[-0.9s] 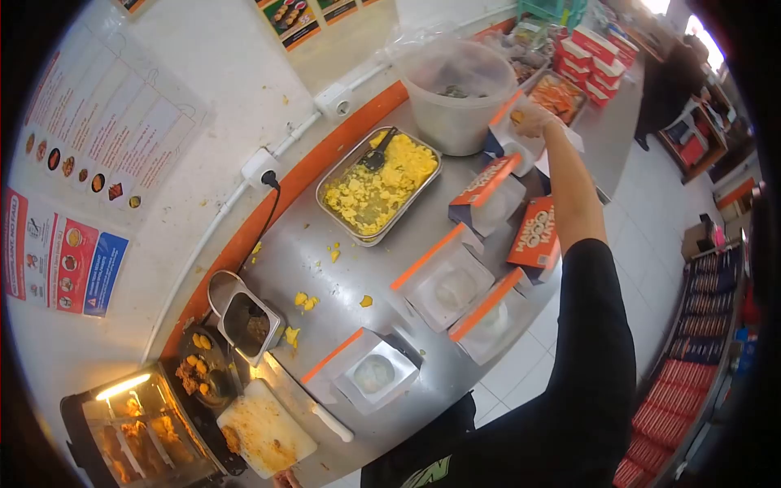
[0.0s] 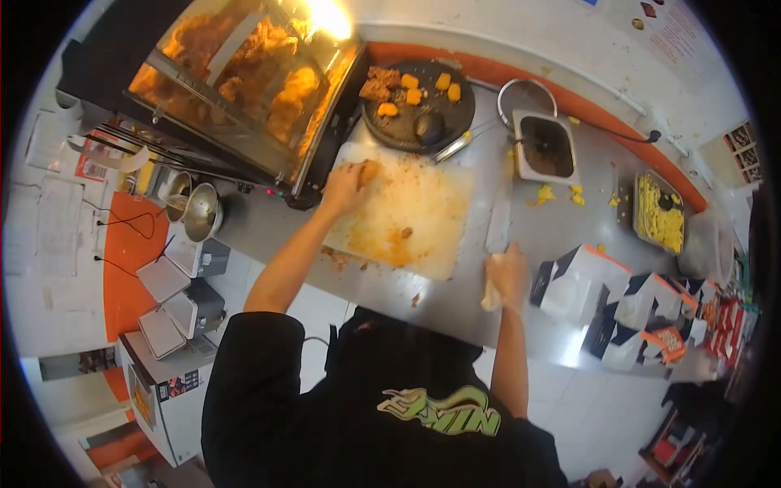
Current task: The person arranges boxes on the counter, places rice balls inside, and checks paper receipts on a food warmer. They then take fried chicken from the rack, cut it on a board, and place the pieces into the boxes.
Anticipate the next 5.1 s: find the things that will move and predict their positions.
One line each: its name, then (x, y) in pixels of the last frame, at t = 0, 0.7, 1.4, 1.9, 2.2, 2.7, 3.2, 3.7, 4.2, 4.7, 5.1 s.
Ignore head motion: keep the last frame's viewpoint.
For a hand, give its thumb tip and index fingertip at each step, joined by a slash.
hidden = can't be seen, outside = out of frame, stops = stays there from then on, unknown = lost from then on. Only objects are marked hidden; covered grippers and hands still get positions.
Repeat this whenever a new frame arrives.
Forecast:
white-handled knife: (498, 237) (398, 234) (412, 216) (414, 221) (408, 210) (424, 216) (466, 243) stops
breaded fried chicken fillet: (367, 173) (405, 224) (405, 224) (405, 224) (405, 224) (405, 224) (392, 221) (424, 232) (695, 308) hidden hidden
left hand: (364, 189)/(363, 164) (414, 193)/(407, 196) (436, 161)/(427, 174) (435, 169)/(425, 179) (431, 160)/(421, 170) (449, 169)/(436, 179) (339, 216)/(337, 216) (347, 216)/(346, 214) (442, 240)/(437, 241) (421, 221)/(417, 217) (390, 114)/(390, 107)
right hand: (492, 262)/(512, 249) (398, 258)/(403, 261) (412, 245)/(417, 246) (418, 250)/(422, 252) (414, 244)/(415, 248) (427, 242)/(430, 243) (383, 229)/(424, 193) (413, 228)/(411, 220) (687, 304)/(693, 302) (679, 294)/(681, 291) (627, 276)/(642, 262)

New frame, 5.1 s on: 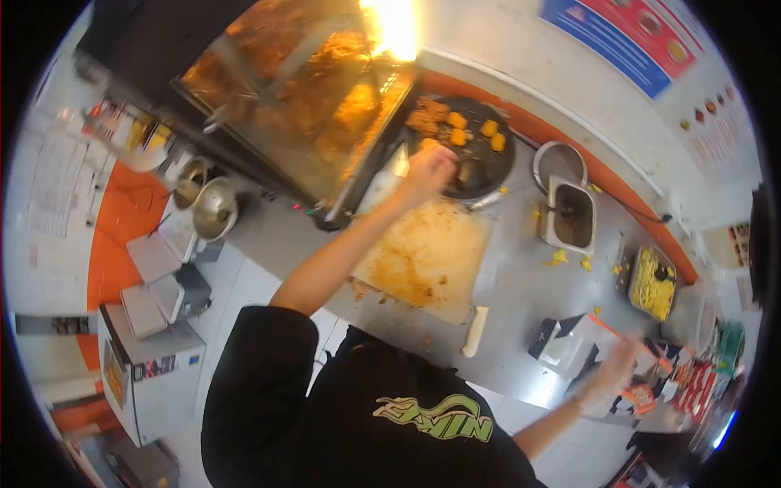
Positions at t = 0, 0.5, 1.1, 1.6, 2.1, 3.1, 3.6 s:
golden fried chicken piece: hidden hidden hidden hidden hidden (424, 271) (440, 281)
left hand: (450, 165)/(451, 157) (281, 312)/(283, 307) (230, 260)/(234, 256) (233, 257)/(237, 253) (241, 259)/(245, 254) (354, 243)/(354, 233) (420, 293)/(426, 265)
right hand: (620, 348)/(635, 338) (249, 221)/(249, 188) (274, 129)/(286, 126) (288, 144)/(318, 152) (281, 135)/(297, 138) (413, 288)/(421, 286) (474, 313)/(487, 302)

